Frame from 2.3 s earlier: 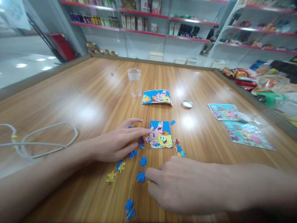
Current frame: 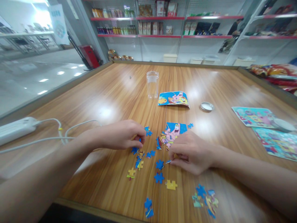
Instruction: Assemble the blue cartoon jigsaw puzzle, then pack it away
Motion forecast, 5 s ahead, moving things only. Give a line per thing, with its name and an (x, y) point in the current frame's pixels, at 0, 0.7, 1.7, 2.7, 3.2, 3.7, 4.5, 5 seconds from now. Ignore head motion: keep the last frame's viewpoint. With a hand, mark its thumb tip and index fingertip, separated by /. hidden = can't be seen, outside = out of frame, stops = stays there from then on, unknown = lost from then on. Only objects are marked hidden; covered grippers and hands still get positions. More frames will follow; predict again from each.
small blue puzzle piece: (147, 129) (148, 127) (162, 138) (163, 145) stops
left hand: (142, 145)/(142, 147) (146, 128)/(151, 127) (161, 141)/(163, 139) (152, 142)/(166, 147) (152, 142)/(162, 149) (154, 143)/(161, 151) stops
right hand: (173, 162)/(174, 161) (175, 150)/(185, 156) (170, 142)/(172, 145) (167, 150)/(166, 144) (171, 143)/(167, 141) (168, 148)/(170, 149) (168, 151)/(167, 146) (168, 147)/(170, 149)

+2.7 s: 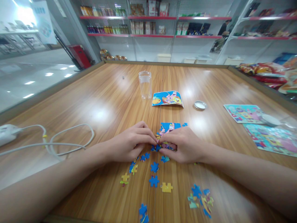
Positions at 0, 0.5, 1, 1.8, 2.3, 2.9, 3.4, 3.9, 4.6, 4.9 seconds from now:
small blue puzzle piece: (157, 146) (158, 146) (157, 146) (158, 147) (157, 146) (159, 147) (161, 148) (161, 146) (173, 136) (178, 132)
left hand: (146, 144)/(161, 148) (146, 144)/(157, 151) (148, 145)/(156, 153) (149, 146)/(156, 152) (148, 146)/(156, 153) (150, 146)/(158, 150) (159, 151)/(160, 150) (160, 149)/(159, 149) (155, 147)/(164, 140) (155, 149)/(163, 143)
right hand: (162, 151)/(161, 145) (166, 144)/(162, 142) (162, 149)/(164, 150) (163, 152)/(162, 147) (163, 148)/(165, 150) (171, 149)/(173, 153) (173, 149)/(174, 154) (172, 148)/(169, 153) (167, 140)/(172, 144) (183, 171)/(192, 172)

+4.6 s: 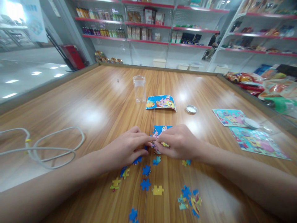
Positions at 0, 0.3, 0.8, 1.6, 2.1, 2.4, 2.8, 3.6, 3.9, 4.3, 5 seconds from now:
small blue puzzle piece: (166, 138) (170, 135) (176, 129) (181, 133) (181, 134) (181, 134) (181, 134) (181, 134) (181, 134) hidden hidden
left hand: (148, 150)/(157, 142) (148, 152)/(156, 146) (147, 151)/(155, 148) (147, 149)/(156, 146) (145, 151)/(153, 149) (144, 151)/(152, 149) (144, 151)/(153, 149) (148, 151)/(153, 148) (146, 142)/(149, 140) (129, 141)/(128, 139) (128, 147)/(126, 148)
right hand: (160, 143)/(164, 146) (174, 173)/(183, 174) (180, 131)/(178, 129) (185, 136)/(190, 132) (204, 189)/(202, 174) (191, 187)/(195, 193) (189, 180)/(194, 186) (178, 166)/(171, 175) (177, 168)/(170, 177) (162, 150)/(166, 154) (160, 138)/(163, 141)

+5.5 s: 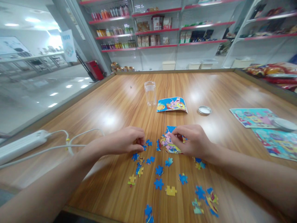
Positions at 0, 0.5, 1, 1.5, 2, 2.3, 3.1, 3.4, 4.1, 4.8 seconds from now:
plain blue puzzle piece: (144, 147) (146, 151) (142, 150) (143, 146) (143, 146) (143, 147) (146, 131) (145, 133) (156, 129) (163, 129)
left hand: (143, 149)/(141, 147) (145, 152)/(143, 152) (142, 147)/(144, 151) (134, 158)/(136, 157) (144, 150)/(140, 146) (142, 147)/(139, 147) (145, 132)/(145, 131) (145, 128)/(142, 130) (155, 130)/(156, 130) (155, 129)/(165, 129)
right hand: (171, 136)/(175, 139) (172, 137)/(174, 140) (172, 137)/(175, 141) (172, 137)/(175, 141) (177, 127)/(181, 133) (177, 126)/(181, 133) (175, 129)/(181, 134) (175, 128)/(181, 134) (173, 126)/(178, 132) (178, 124)/(182, 130)

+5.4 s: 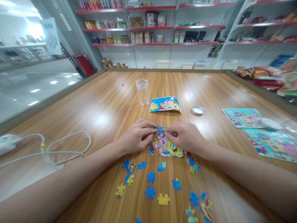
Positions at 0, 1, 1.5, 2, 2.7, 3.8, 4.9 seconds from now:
plain blue puzzle piece: (157, 129) (144, 129) (140, 129) (140, 129) hidden hidden hidden
blue puzzle piece with thin line: (126, 165) (126, 165) (126, 165) (129, 165) (156, 128) stops
left hand: (152, 135)/(159, 132) (143, 130)/(144, 129) (137, 154)/(135, 155) (134, 165)/(129, 161) (153, 128)/(155, 124) (156, 129)/(157, 127) (144, 132)/(158, 126)
right hand: (166, 132)/(166, 134) (166, 134)/(169, 137) (167, 133)/(168, 134) (167, 133)/(168, 134) (166, 133)/(166, 133) (165, 132)/(166, 134) (167, 136)/(161, 130)

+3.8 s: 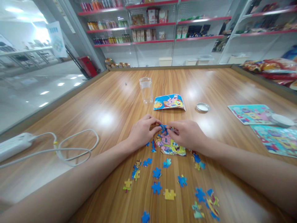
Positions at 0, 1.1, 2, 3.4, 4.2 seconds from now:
left hand: (160, 127)/(161, 125) (149, 130)/(162, 124) (154, 135)/(162, 135) (145, 135)/(146, 134) (148, 141)/(149, 139)
right hand: (169, 130)/(171, 131) (172, 133)/(165, 127) (169, 168)/(169, 162) (170, 145)/(170, 146) (170, 143)/(170, 145)

